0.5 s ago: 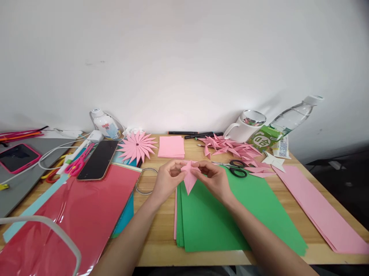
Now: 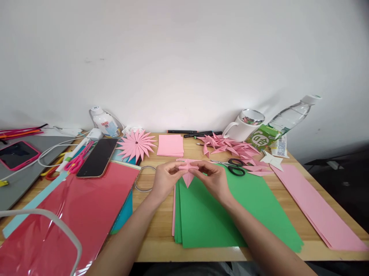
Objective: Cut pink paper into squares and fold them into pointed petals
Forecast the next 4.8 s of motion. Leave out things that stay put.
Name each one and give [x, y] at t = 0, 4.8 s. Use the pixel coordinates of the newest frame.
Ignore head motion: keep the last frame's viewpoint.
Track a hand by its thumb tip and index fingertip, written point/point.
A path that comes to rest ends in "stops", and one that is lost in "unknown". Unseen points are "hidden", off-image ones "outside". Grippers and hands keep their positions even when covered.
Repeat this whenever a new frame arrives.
folded pink paper petal: [187, 172] [199, 179]
left hand: [190, 170]/[188, 165] [202, 171]/[192, 168]

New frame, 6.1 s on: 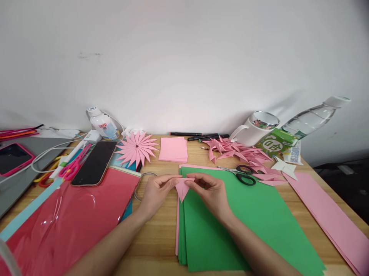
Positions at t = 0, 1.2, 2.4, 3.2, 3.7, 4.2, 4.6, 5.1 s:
folded pink paper petal: [182, 188] [185, 197] [181, 197] [180, 190] [185, 177] [183, 181] [181, 182] [176, 185]
left hand: [181, 179]/[183, 179] [188, 189]/[188, 189] [185, 186]/[183, 189] [186, 187]/[184, 189] [187, 185]/[187, 179] [188, 188]/[187, 188] [188, 187]/[186, 186] [181, 185]/[178, 182]
right hand: [186, 183]/[186, 178] [188, 188]/[187, 188] [186, 191]/[184, 185] [188, 188]/[186, 188] [189, 187]/[188, 182] [187, 186]/[187, 181] [186, 188]/[184, 183] [186, 187]/[188, 187]

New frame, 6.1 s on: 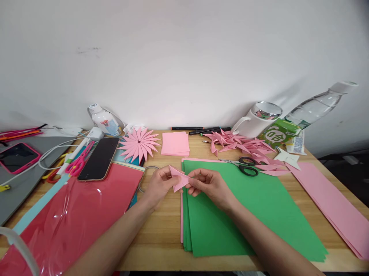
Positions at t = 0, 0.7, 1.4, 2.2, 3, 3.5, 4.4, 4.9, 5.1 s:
folded pink paper petal: [179, 179] [180, 181] [184, 187] [185, 185] [180, 179] [182, 174] [187, 174] stops
left hand: [184, 178]/[182, 177] [183, 178]/[181, 178] [189, 186]/[187, 186] [191, 181]/[184, 183] [187, 177]/[181, 182] [188, 177]/[186, 176] [192, 178]/[187, 182] [188, 173]/[187, 185] [186, 171]/[185, 185]
right hand: [188, 180]/[188, 179] [191, 177]/[188, 180] [188, 183]/[187, 191] [187, 183]/[189, 190] [184, 185]/[183, 188] [188, 178]/[188, 175] [188, 180]/[190, 182] [190, 176]/[192, 180] [190, 177]/[192, 179]

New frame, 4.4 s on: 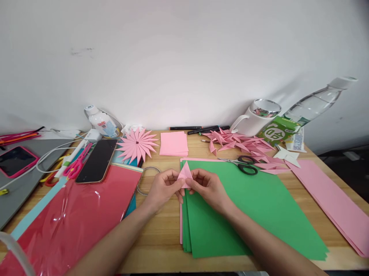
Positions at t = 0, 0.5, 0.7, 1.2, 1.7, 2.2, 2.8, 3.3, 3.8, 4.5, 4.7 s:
folded pink paper petal: [185, 175] [187, 176] [186, 176] [190, 176] [189, 178] [188, 179] [187, 187] [186, 180] [189, 176] [187, 172] [186, 173]
left hand: [190, 179]/[185, 183] [186, 174]/[186, 186] [184, 172]/[183, 186] [186, 176]/[187, 188] [191, 182]/[186, 190] [187, 176]/[190, 191] [190, 183]/[186, 190] [188, 176]/[182, 186] [190, 180]/[186, 181] [191, 177]/[185, 181] [189, 177]/[182, 175]
right hand: [185, 181]/[188, 183] [187, 177]/[191, 180] [188, 178]/[190, 180] [188, 180]/[190, 178] [186, 180]/[192, 181] [187, 182]/[191, 183] [186, 181]/[188, 185] [186, 181]/[185, 180] [188, 180]/[189, 177] [189, 175]/[189, 175] [187, 179]/[191, 179]

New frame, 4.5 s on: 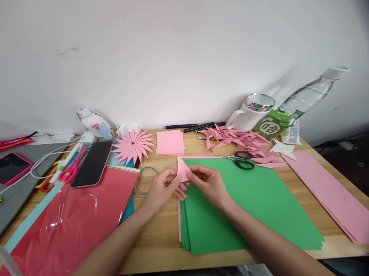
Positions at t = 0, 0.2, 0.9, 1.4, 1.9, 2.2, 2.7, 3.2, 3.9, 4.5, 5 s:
folded pink paper petal: [183, 171] [182, 172] [183, 176] [185, 176] [185, 174] [187, 176] [188, 175] [185, 175] [183, 174] [183, 176] [177, 181]
left hand: [187, 176]/[181, 180] [185, 176]/[178, 174] [174, 180]/[182, 178] [180, 180]/[183, 177] [181, 179]/[184, 177] [180, 178]/[180, 175] [187, 178]/[185, 178] [184, 176]/[187, 176] [183, 174]/[182, 182] [184, 179]/[183, 181] [186, 184]/[185, 182]
right hand: [185, 174]/[185, 174] [182, 179]/[187, 178] [181, 184]/[183, 176] [184, 180]/[184, 172] [184, 179]/[187, 172] [184, 180]/[186, 173] [185, 178]/[186, 171] [188, 175]/[187, 170] [191, 171]/[185, 169] [188, 178]/[188, 172] [184, 179]/[181, 176]

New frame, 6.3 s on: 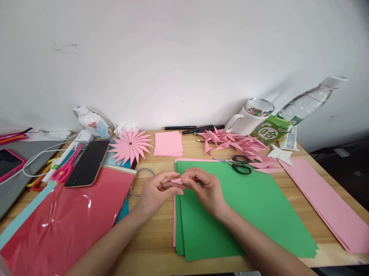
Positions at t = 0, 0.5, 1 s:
left hand: [184, 189]/[180, 179] [180, 181]/[177, 187] [179, 181]/[177, 181]
right hand: [182, 179]/[180, 182] [179, 179]/[178, 179] [181, 179]/[184, 176]

